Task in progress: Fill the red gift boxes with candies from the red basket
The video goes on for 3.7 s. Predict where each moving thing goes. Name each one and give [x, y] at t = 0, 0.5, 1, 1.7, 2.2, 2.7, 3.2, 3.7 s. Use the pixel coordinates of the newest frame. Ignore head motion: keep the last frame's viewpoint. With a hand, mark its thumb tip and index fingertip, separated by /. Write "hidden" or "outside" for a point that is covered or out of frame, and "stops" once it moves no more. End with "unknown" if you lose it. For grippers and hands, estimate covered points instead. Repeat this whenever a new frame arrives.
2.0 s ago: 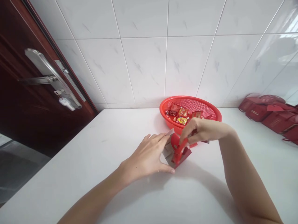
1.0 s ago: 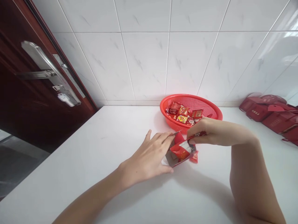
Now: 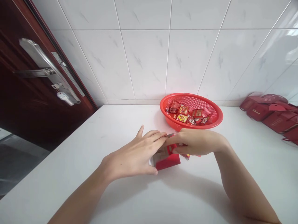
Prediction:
red gift box: [166, 156] [170, 150] [167, 143] [164, 143] [165, 142] [171, 139] [167, 119] [159, 118]
dark red candy packet with checkered ends: [202, 144] [190, 154] [190, 143] [192, 135] [185, 131] [193, 123] [202, 117] [197, 118]
left hand: [157, 170]/[170, 144] [156, 145]/[162, 144] [161, 152]/[167, 137] [152, 149]/[158, 141] [159, 150]/[160, 142] [170, 147]/[169, 151] [151, 112]/[153, 112] [145, 110]/[146, 109]
right hand: [178, 151]/[168, 157] [188, 168]/[183, 170] [185, 155]/[182, 157] [184, 145]/[174, 141] [180, 138]/[177, 140] [179, 126]/[182, 125] [189, 99]/[186, 100] [183, 102]/[178, 103]

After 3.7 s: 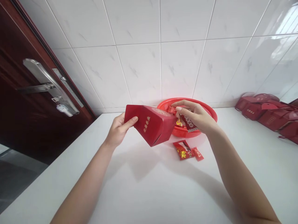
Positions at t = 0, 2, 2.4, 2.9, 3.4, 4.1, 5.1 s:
red gift box: [154, 124] [150, 161] [156, 160] [163, 159] [166, 160] stops
red and yellow snack packet: [183, 150] [185, 147] [157, 130] [155, 136] [172, 146] [166, 159] [166, 164]
dark red candy packet with checkered ends: [189, 122] [195, 137] [184, 132] [180, 139] hidden hidden hidden
left hand: [140, 118]/[141, 117] [158, 149]/[142, 156] [163, 157]/[164, 166] [161, 160]/[175, 165] [160, 156]/[159, 160] [170, 170]/[165, 152] [169, 172]/[169, 149]
right hand: [175, 109]/[172, 109] [189, 144]/[194, 144] [165, 125]/[178, 126] [159, 128]/[168, 132] [173, 139]/[182, 137] [174, 145]/[167, 143] [195, 147]/[194, 147]

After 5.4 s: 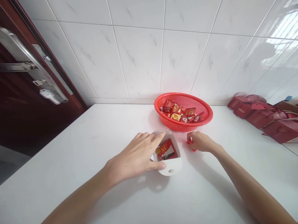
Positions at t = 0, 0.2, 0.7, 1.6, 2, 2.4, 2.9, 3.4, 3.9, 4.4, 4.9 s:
red gift box: [166, 153] [168, 154] [169, 162] [169, 160] [169, 159] [165, 157] stops
small red candy: [192, 146] [189, 135] [168, 149] hidden hidden hidden hidden hidden hidden hidden hidden
dark red candy packet with checkered ends: hidden hidden hidden [173, 140] [168, 145] [168, 138] [165, 130] [167, 124] [161, 136] [156, 139] [152, 141]
left hand: [166, 164]/[167, 140] [166, 166]/[167, 135] [166, 170]/[169, 132] [167, 170]/[165, 154] [169, 170]/[165, 151] [168, 150]/[166, 151] [168, 130]/[169, 141] [168, 130]/[173, 130] [156, 138]/[155, 135] [151, 146]/[148, 135] [154, 146]/[154, 146]
right hand: [192, 146]/[190, 145] [185, 135]/[190, 135] [166, 152]/[164, 158] [171, 134]/[164, 137] [170, 136]/[168, 139] [171, 127]/[174, 127] [169, 121]/[168, 117] [169, 132]/[167, 123] [167, 136]/[161, 138] [156, 144]/[153, 141] [153, 145]/[153, 142]

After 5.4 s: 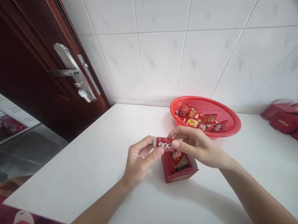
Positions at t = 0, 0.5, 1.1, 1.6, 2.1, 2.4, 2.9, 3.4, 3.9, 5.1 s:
dark red candy packet with checkered ends: [167, 145] [166, 142] [164, 146] [164, 148] [170, 135] [169, 141] [168, 139] [181, 145] [179, 166] [177, 164]
left hand: [164, 146]/[167, 144] [165, 145]/[166, 145] [168, 151]/[174, 151] [168, 151]/[166, 159] [166, 150]/[170, 153] [165, 146]/[164, 156] [164, 145]/[160, 159] [168, 155]/[170, 162] [163, 169]/[179, 150] [164, 171]/[179, 149]
right hand: [170, 145]/[170, 145] [171, 144]/[176, 149] [169, 142]/[181, 154] [166, 144]/[181, 154] [174, 132]/[187, 146] [175, 138]/[184, 152] [174, 138]/[187, 149] [188, 143]/[198, 154] [186, 157]/[194, 168] [192, 177]/[194, 194]

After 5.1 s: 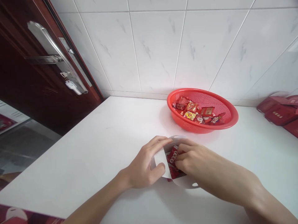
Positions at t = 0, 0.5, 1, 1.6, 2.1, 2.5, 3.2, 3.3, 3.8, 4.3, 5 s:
red gift box: [175, 163] [177, 164] [170, 151] [166, 146] stops
dark red candy packet with checkered ends: [173, 157] [174, 156] [166, 144] hidden hidden hidden hidden hidden hidden hidden hidden
left hand: [160, 164]/[176, 143] [162, 167]/[178, 145] [152, 150]/[163, 131] [157, 134]/[156, 124] [158, 136]/[159, 125] [158, 136]/[156, 122] [158, 136]/[158, 124] [158, 136]/[158, 124] [158, 136]/[157, 123] [157, 135]/[162, 133] [160, 138]/[161, 134]
right hand: [189, 169]/[190, 185] [191, 168]/[189, 173] [188, 149]/[179, 158] [170, 153]/[164, 149] [174, 146]/[172, 155] [176, 139]/[174, 143] [175, 136]/[176, 141] [174, 135]/[174, 140] [178, 133]/[173, 135] [171, 136]/[176, 136] [172, 136]/[174, 138]

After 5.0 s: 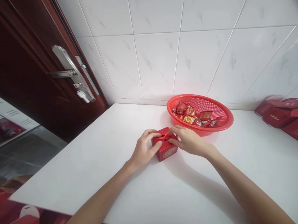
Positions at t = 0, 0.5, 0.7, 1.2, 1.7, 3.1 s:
red gift box: [165, 145] [165, 145] [165, 145] [165, 145] [163, 144] [279, 145]
left hand: [160, 140]/[162, 136] [160, 141]/[161, 136] [160, 141]/[162, 136] [160, 141]/[162, 137] [158, 138]/[161, 137] [162, 140]/[165, 144]
right hand: [171, 138]/[173, 140] [171, 139]/[170, 141] [171, 139]/[171, 141] [169, 142]/[172, 141] [161, 152]/[160, 139] [281, 138]/[285, 135]

